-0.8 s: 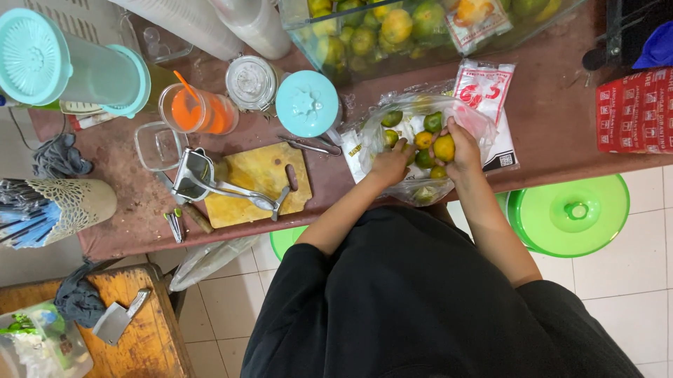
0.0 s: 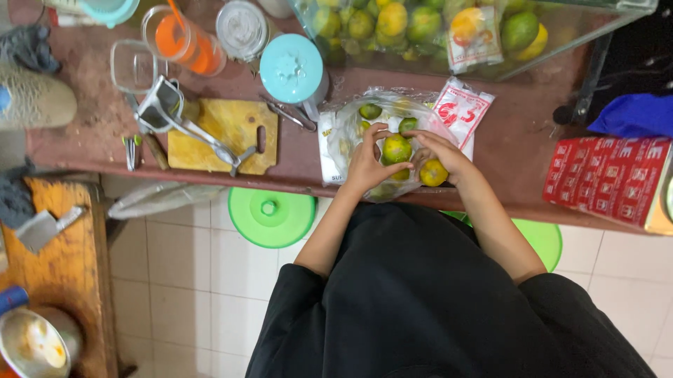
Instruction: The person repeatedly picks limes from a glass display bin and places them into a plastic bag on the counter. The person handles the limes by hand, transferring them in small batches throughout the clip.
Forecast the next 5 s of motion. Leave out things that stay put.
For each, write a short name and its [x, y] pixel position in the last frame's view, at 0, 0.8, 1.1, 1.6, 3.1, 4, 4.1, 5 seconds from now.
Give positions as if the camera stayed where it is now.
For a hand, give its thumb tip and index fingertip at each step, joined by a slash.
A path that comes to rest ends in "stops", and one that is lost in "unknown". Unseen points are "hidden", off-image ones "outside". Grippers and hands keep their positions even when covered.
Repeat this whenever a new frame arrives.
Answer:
yellow-orange lime: [433, 172] [444, 164] [429, 157] [392, 125] [388, 135] [430, 124] [432, 126] hidden
large green-yellow lime: [396, 149] [412, 140] [402, 140] hidden hidden [441, 139] [446, 143] [450, 152]
left hand: [407, 165]/[385, 125] [414, 153]/[401, 133] [402, 158]/[390, 140] [360, 145]/[359, 130] [365, 157]/[372, 137] [401, 153]/[390, 138] [408, 148]/[402, 135] [391, 92]/[411, 117]
right hand: [421, 135]/[408, 130] [421, 137]/[411, 128] [406, 127]/[398, 122] [387, 119]/[390, 108] [387, 161]/[384, 138] [428, 159]/[429, 128] [435, 165]/[433, 132] [459, 124]/[445, 139]

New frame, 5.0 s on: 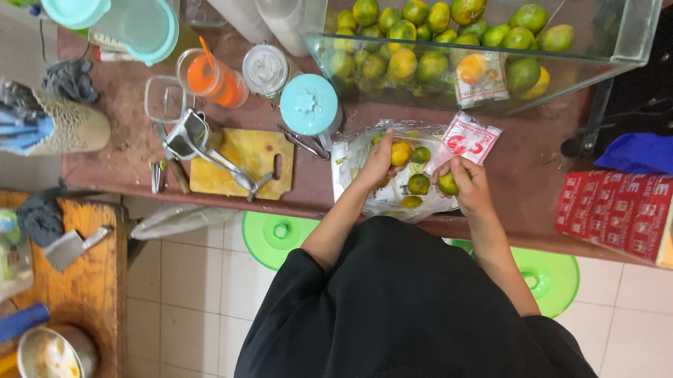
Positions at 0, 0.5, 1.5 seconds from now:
large green-yellow lime: [449, 184] [393, 179] [423, 169]
small yellow lime: [401, 153] [379, 154] [427, 128]
left hand: [390, 127]/[410, 150] [350, 132]/[370, 134] [386, 200]/[379, 188]
right hand: [456, 157]/[444, 172] [392, 158]/[382, 156] [447, 129]/[410, 142]

